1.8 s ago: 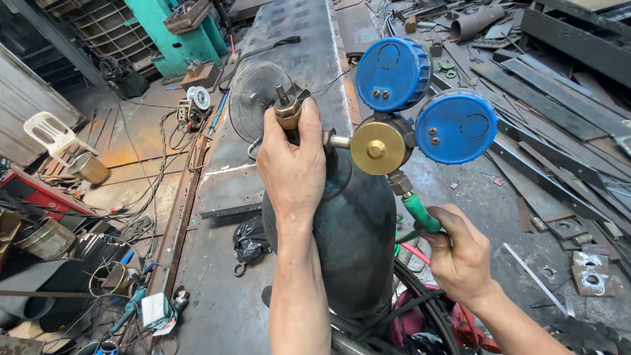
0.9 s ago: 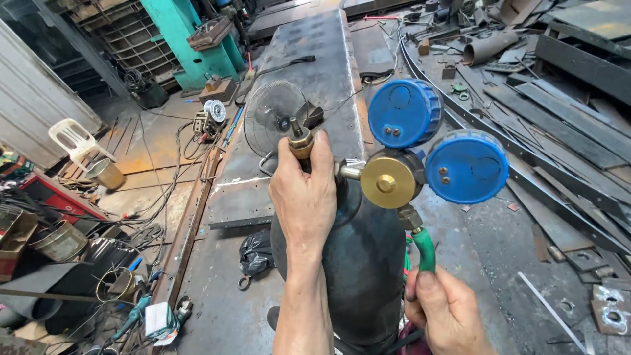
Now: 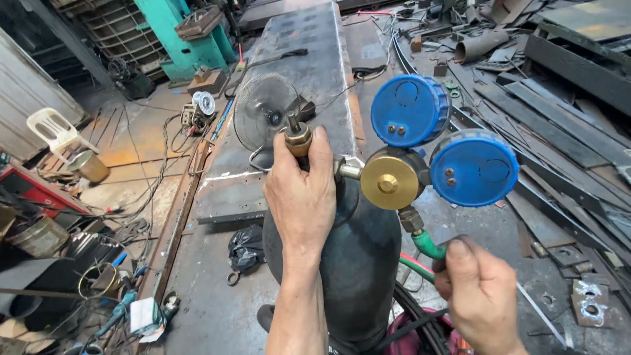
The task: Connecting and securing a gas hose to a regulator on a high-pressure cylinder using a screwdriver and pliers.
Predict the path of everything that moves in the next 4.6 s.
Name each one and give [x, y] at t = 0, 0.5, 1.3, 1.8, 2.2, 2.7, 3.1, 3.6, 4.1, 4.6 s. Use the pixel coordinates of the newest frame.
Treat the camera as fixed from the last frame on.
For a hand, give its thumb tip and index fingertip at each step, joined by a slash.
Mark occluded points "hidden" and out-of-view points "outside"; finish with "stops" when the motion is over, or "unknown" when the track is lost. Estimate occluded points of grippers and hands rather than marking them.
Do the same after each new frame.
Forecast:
green and red twin gas hose: [430, 248] [427, 253] [425, 244] [435, 242] [429, 250] [429, 240] [444, 247] [441, 238] [436, 235] [444, 240]
left hand: [320, 127]/[310, 140] [321, 129]/[312, 142] [320, 131]/[311, 141] [325, 130]/[312, 141] [323, 128]/[311, 138] [332, 121]/[322, 128] [461, 217]/[467, 205] [490, 232]/[482, 221] [461, 253]/[439, 249] [457, 235]/[432, 240]
right hand: [456, 241]/[443, 270] [439, 262]/[420, 289] [441, 245]/[439, 280] [442, 243]/[451, 271] [447, 240]/[442, 279] [448, 265]/[426, 258] [452, 272]/[431, 260] [475, 239]/[446, 227] [408, 21]/[357, 36] [395, 60]/[319, 44]

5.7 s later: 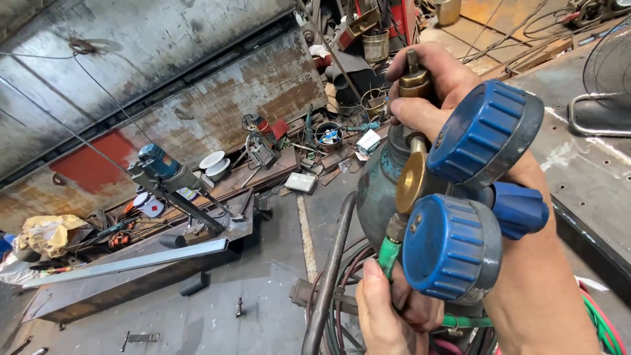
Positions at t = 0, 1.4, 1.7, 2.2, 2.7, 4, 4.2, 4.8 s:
green and red twin gas hose: [387, 258] [464, 284] [462, 295] [388, 262] [356, 274] [346, 261] [346, 265] [349, 268]
left hand: [364, 259]/[393, 301] [382, 232]/[393, 249] [377, 252]/[391, 271] [372, 247]/[410, 260] [344, 246]/[366, 271] [376, 110]/[382, 120] [365, 106]/[377, 114] [356, 104]/[371, 109]
right hand: [394, 106]/[393, 73] [435, 112]/[444, 100] [432, 112]/[436, 100] [468, 109]/[480, 83] [362, 287]/[384, 283] [332, 271]/[345, 280] [327, 274]/[343, 273] [334, 259]/[345, 275]

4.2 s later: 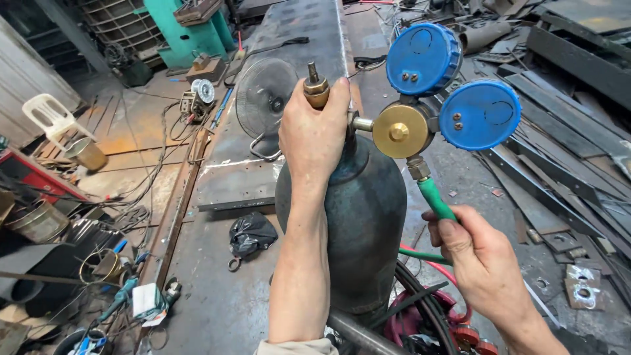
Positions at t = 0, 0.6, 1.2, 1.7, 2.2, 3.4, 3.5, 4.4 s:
green and red twin gas hose: [438, 204] [439, 205] [441, 206] [441, 198] [435, 199] [426, 192] [437, 189] [434, 198]
left hand: [342, 82]/[330, 100] [333, 88]/[322, 100] [331, 87]/[320, 92] [339, 87]/[326, 96] [352, 90]/[346, 93] [341, 83]/[330, 95] [342, 86]/[331, 97] [343, 82]/[336, 92]
right hand: [448, 222]/[436, 219] [429, 216]/[436, 222] [422, 209]/[435, 227] [436, 190]/[440, 222] [430, 198]/[420, 223] [430, 188]/[440, 222] [425, 196]/[436, 213] [428, 208]/[423, 221]

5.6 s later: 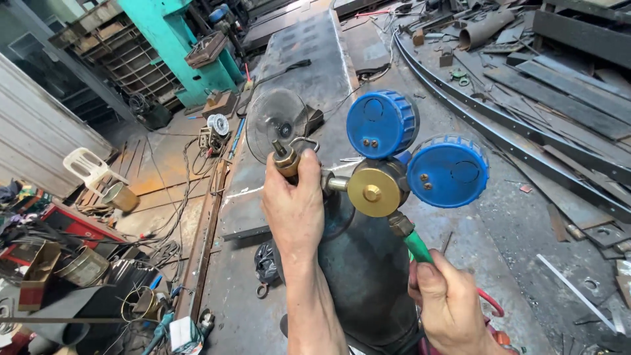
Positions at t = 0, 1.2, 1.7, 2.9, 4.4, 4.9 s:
green and red twin gas hose: [419, 248] [424, 240] [425, 237] [430, 238] [438, 238] [437, 233]
left hand: [309, 149]/[305, 158] [308, 149]/[299, 157] [310, 146]/[300, 155] [309, 142]/[301, 156] [322, 138]/[316, 152] [320, 139]/[314, 148]
right hand: [424, 267]/[418, 276] [440, 242]/[422, 264] [442, 250]/[423, 256] [444, 227]/[446, 274] [448, 255]/[428, 249] [449, 243]/[440, 264]

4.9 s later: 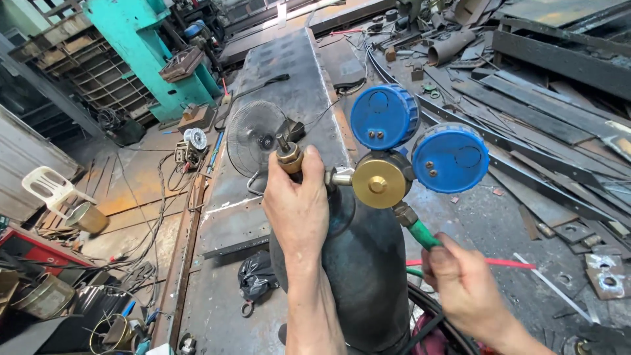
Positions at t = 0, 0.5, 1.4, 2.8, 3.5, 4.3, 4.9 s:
green and red twin gas hose: [425, 237] [431, 234] [424, 237] [436, 239] [436, 243] [444, 233] [426, 239]
left hand: [308, 150]/[302, 159] [303, 149]/[298, 161] [305, 150]/[296, 162] [309, 152]/[300, 162] [311, 150]/[302, 160] [327, 143]/[321, 153] [394, 220]/[383, 219]
right hand: [437, 246]/[429, 268] [452, 231]/[446, 272] [438, 230]/[425, 269] [424, 260]/[430, 281] [432, 252]/[434, 273] [445, 244]/[433, 253] [472, 243]/[443, 233]

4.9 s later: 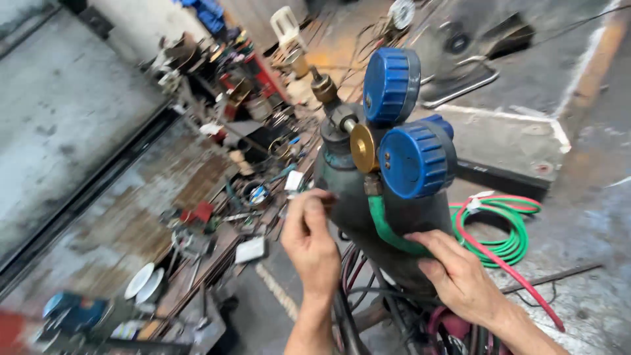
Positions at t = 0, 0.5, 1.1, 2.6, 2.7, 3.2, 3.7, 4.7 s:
green and red twin gas hose: [386, 232] [423, 278] [389, 251] [399, 255] [396, 256] [391, 264] [393, 262] [408, 247]
small metal hose clamp: hidden [438, 272] [442, 255] [413, 271] [411, 273] [406, 281] [404, 282] [421, 261]
left hand: [311, 192]/[321, 189] [401, 218]/[406, 211] [390, 260]/[391, 245] [404, 281]/[398, 264] [401, 282]/[394, 264] [393, 285]/[392, 267] [388, 283]/[392, 266] [409, 268]/[400, 252]
right hand: [418, 264]/[411, 241] [455, 282]/[442, 258] [444, 267]/[434, 247] [434, 274]/[425, 262] [432, 277]/[425, 266] [425, 294]/[416, 280] [424, 293]/[416, 279] [445, 266]/[427, 254]

